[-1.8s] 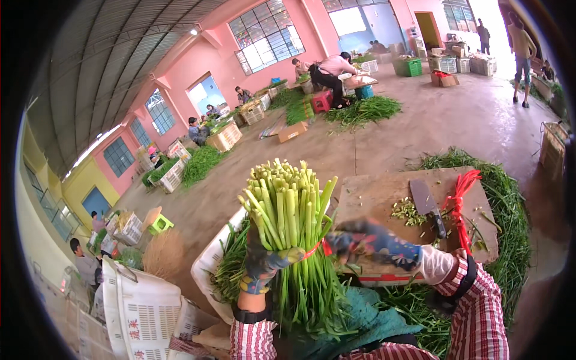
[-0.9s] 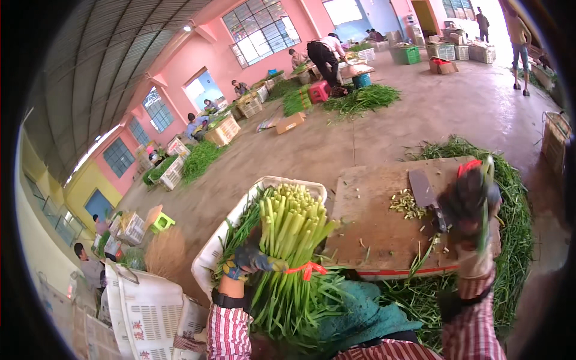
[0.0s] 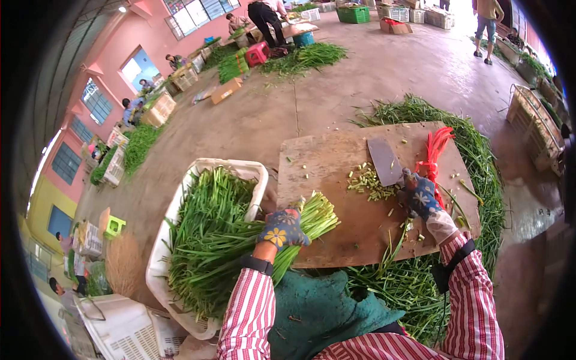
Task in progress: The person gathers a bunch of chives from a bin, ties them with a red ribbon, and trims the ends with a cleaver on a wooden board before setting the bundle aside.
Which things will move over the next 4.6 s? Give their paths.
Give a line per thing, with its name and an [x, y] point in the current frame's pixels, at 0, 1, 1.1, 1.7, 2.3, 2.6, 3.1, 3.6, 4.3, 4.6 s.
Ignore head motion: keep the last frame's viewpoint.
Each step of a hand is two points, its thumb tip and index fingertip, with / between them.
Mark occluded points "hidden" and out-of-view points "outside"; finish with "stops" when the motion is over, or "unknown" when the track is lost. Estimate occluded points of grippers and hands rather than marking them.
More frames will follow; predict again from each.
cleaver with dark handle: [388, 166] [387, 171] [387, 171] [387, 167] [346, 195] [335, 207] [323, 194] [332, 213] [388, 181] [381, 185]
left hand: [305, 244]/[295, 221] [328, 229]/[314, 199] [327, 231]/[312, 201] [327, 239]/[314, 204] [329, 230]/[320, 211] [327, 224]/[322, 209] [328, 225]/[324, 217] [319, 217]/[319, 213] [329, 236]/[316, 210] [309, 242]/[292, 204]
right hand: [400, 192]/[407, 178] [356, 195]/[358, 193] [365, 189]/[366, 189] [408, 184]/[408, 167] [375, 219]/[376, 215] [365, 227]/[373, 237] [348, 211]/[351, 224] [347, 228]/[354, 237] [404, 201]/[409, 197] [388, 219]/[390, 194]

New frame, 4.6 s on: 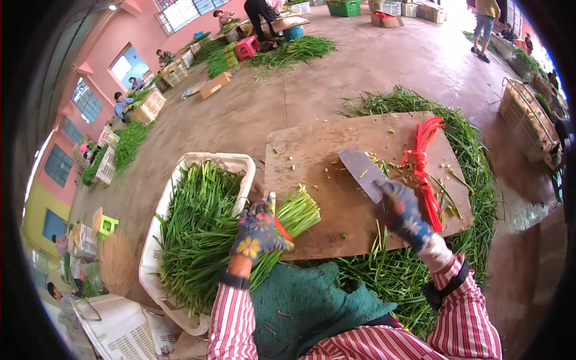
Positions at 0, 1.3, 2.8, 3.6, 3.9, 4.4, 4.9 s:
chive bundle tied with red ribbon: [252, 243] [225, 253] [250, 275] [250, 279] [254, 275] [255, 269] [248, 250]
cleaver with dark handle: [365, 175] [379, 186] stops
left hand: [298, 234]/[281, 197] [287, 304]/[271, 283] [303, 307]/[285, 287] [301, 313]/[285, 291] [307, 306]/[288, 287] [310, 302]/[291, 285] [288, 309]/[273, 284]
right hand: [376, 211]/[377, 186] [268, 272]/[261, 246] [271, 278]/[246, 253] [279, 299]/[253, 261] [259, 269]/[251, 257] [253, 277]/[248, 272] [331, 288]/[319, 254]

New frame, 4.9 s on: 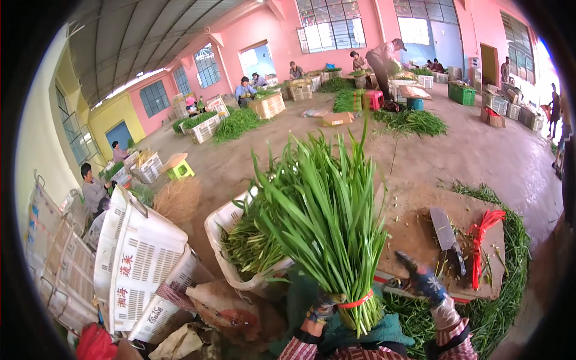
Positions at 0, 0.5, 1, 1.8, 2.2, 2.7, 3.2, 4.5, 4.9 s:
chive bundle tied with red ribbon: [337, 238] [290, 207] [229, 307] outside outside outside hidden hidden hidden
left hand: [341, 299]/[339, 275] [305, 275]/[316, 252] [226, 358]/[229, 342] unknown
right hand: [391, 285]/[393, 256] [359, 225]/[345, 209] [259, 325]/[246, 313] outside/[237, 358] [280, 335]/[272, 343] [293, 324]/[286, 329] [306, 327]/[287, 331] [476, 273]/[478, 276] [474, 291]/[475, 291]

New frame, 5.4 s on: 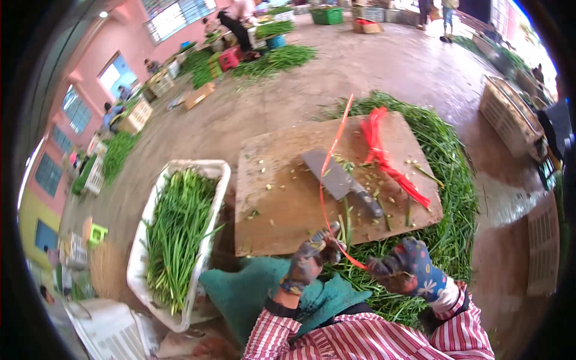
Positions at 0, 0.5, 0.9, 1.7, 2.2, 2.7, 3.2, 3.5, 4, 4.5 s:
cleaver with dark handle: [335, 178] [335, 178] [335, 178] [334, 173] [334, 173] [352, 157] stops
single red ribbon: [322, 184] [233, 236] [232, 234] [269, 212] [271, 209] [293, 197] [294, 196] [284, 197] [252, 214] [252, 214]
left hand: [320, 240]/[336, 227] [245, 227]/[254, 218] [250, 231]/[250, 220] [232, 213]/[237, 228] [234, 208]/[234, 219] [265, 195]/[262, 201] [228, 232]/[219, 220] [194, 304]/[182, 298] [202, 302]/[189, 297] [191, 297]/[177, 292]
right hand: [382, 265]/[378, 263] [336, 225]/[331, 208] [301, 217]/[299, 218] [346, 196]/[351, 190] [360, 191]/[362, 180] [308, 215]/[304, 194] [315, 210]/[308, 190] [309, 206]/[304, 186] [277, 205]/[264, 191] [187, 267]/[183, 257]

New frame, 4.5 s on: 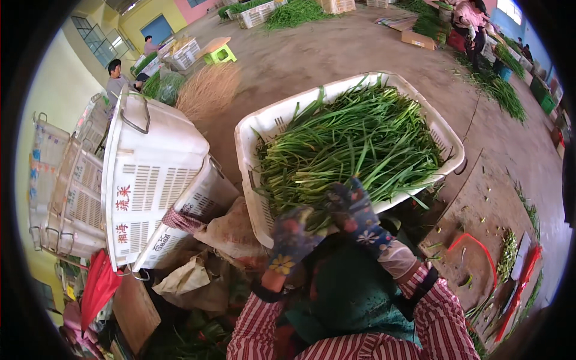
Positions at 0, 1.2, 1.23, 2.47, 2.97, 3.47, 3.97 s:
loose bunch of chives: [337, 193] [349, 175] [350, 175] [346, 172] [343, 161] [349, 156] [358, 159]
left hand: [323, 231]/[310, 209] [297, 240]/[303, 233] [298, 240]/[304, 232] [310, 247]/[307, 234] [298, 209]/[281, 179] [315, 182]/[308, 164] [325, 173]/[315, 155]
right hand: [351, 196]/[349, 177] [348, 186]/[346, 173] [346, 188]/[345, 174] [314, 193]/[304, 165] [338, 177]/[328, 138] [355, 160]/[351, 124] [358, 185]/[356, 148]

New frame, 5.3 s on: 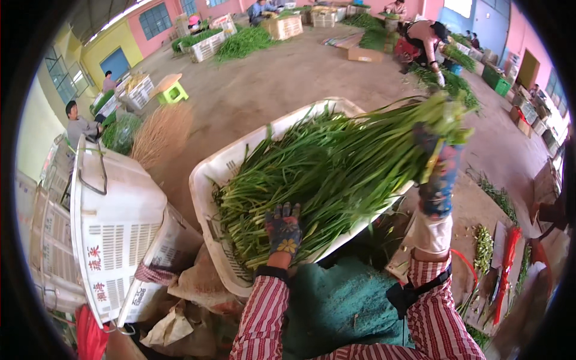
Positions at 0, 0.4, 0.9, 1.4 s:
loose bunch of chives: [387, 148] [483, 156] [390, 320] [395, 279]
left hand: [295, 226]/[294, 207] [334, 255]/[344, 224] [353, 341]/[389, 308] [385, 312]/[405, 276]
right hand: [424, 135]/[428, 115] [537, 172]/[534, 151] outside [430, 354]/[436, 348]

